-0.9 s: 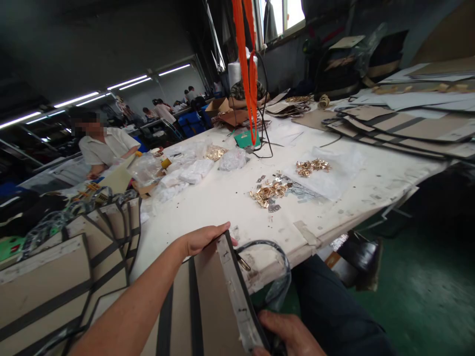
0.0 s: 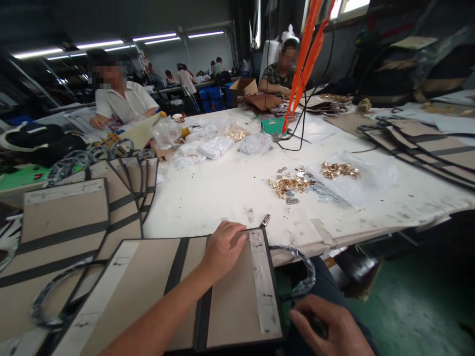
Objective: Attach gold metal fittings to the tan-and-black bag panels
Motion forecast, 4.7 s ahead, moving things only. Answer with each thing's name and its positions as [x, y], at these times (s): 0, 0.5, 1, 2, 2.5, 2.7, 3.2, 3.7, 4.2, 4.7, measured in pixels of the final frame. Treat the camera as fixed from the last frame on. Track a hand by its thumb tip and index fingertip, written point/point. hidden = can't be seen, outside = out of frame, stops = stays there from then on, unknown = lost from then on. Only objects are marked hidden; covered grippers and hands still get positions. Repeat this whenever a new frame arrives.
wooden-handled hand tool: [318, 324] [273, 263] [271, 262] [263, 261] [300, 202] [301, 199] [291, 230] [274, 268] stops
small silver metal backing plate: hidden hidden hidden hidden hidden [292, 202] [274, 236] [257, 274] stops
left hand: [244, 235]/[248, 229] [252, 268]/[253, 242] stops
right hand: [290, 311]/[292, 321] [266, 259]/[261, 243] [262, 260]/[260, 243] [257, 254]/[260, 249] [295, 203]/[293, 200] [295, 203]/[294, 202] [277, 237]/[280, 235] [260, 277]/[260, 272] stops

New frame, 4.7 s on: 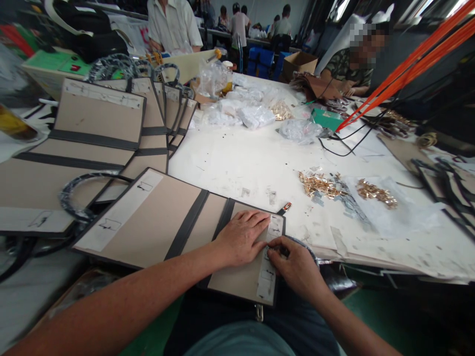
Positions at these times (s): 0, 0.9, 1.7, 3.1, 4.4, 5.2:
wooden-handled hand tool: [283, 251] [280, 251] [295, 245] [352, 208] [280, 210] [277, 208]
right hand: [271, 250]/[268, 249] [271, 250]/[268, 250] [280, 242]/[276, 239] [350, 215]/[350, 218] [277, 223]/[274, 222] [277, 223]/[275, 222]

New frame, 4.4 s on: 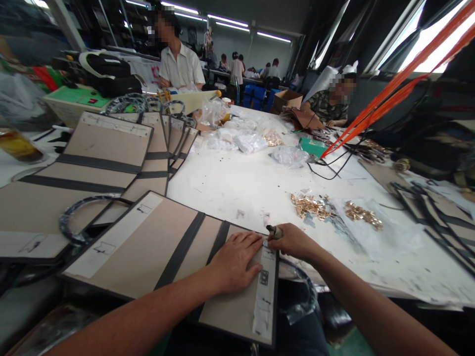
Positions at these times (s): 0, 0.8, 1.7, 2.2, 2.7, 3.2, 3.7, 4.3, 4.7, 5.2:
wooden-handled hand tool: [275, 232] [271, 231] [273, 232] [281, 230] [283, 233] [283, 233] [282, 233] [284, 230] [302, 233] [289, 230]
left hand: [259, 268]/[265, 240] [260, 269]/[266, 240] [260, 268]/[267, 242] [260, 267]/[271, 247] stops
right hand: [272, 246]/[270, 245] [273, 246]/[270, 245] [269, 246]/[272, 246] [274, 244]/[274, 246] [276, 247]/[273, 245] [276, 247]/[275, 243] [274, 246]/[276, 243] [276, 242]/[280, 243] [297, 215]/[302, 231] [281, 216]/[284, 232]

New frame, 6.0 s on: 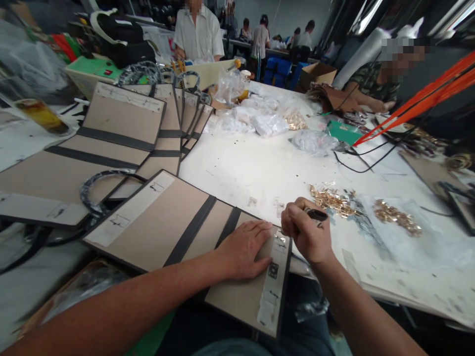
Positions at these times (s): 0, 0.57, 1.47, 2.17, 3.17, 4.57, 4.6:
tan-and-black bag panel with handles: [193, 244] [197, 246] [207, 238] [210, 236] [208, 238] stops
wooden-handled hand tool: [306, 219] [309, 234] [316, 262] [313, 261] [310, 270] outside outside
left hand: [272, 262]/[277, 233] [273, 281]/[280, 250] [263, 319]/[280, 271] [261, 317]/[279, 273] [255, 318]/[278, 275] [252, 315]/[276, 294] [252, 312]/[278, 296]

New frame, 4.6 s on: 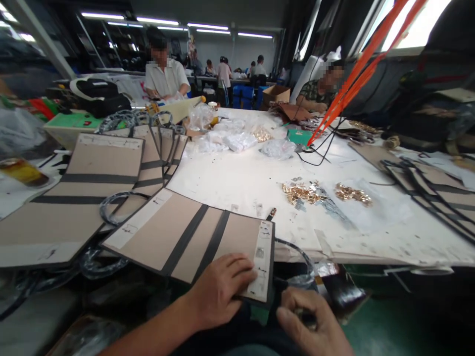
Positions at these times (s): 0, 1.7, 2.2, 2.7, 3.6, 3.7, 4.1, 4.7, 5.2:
tan-and-black bag panel with handles: [197, 244] [208, 322] hidden hidden [312, 267] [312, 267] [304, 264] [307, 268] [306, 272]
wooden-handled hand tool: [304, 316] hidden hidden hidden [271, 232] [271, 235] [268, 243] [265, 234] [255, 244]

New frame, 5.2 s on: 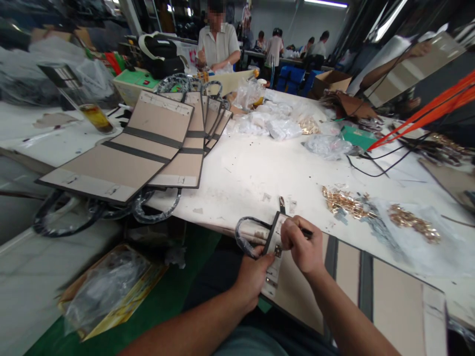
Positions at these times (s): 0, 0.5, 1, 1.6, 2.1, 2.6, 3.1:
tan-and-black bag panel with handles: [349, 282] [351, 287] [351, 287] [347, 287] [343, 278] [344, 278] [340, 272]
wooden-handled hand tool: [298, 235] [312, 232] [298, 226] [311, 250] [309, 249] [313, 246] hidden
left hand: [280, 248]/[278, 247] [280, 252]/[278, 250] [243, 241]/[230, 225] [277, 239]/[287, 218] [275, 234]/[285, 215] stops
right hand: [288, 216]/[294, 237] [295, 225]/[301, 240] [291, 223]/[292, 228] [291, 229]/[288, 228] [289, 233]/[284, 224] [293, 227]/[288, 223] [392, 228]/[390, 227]

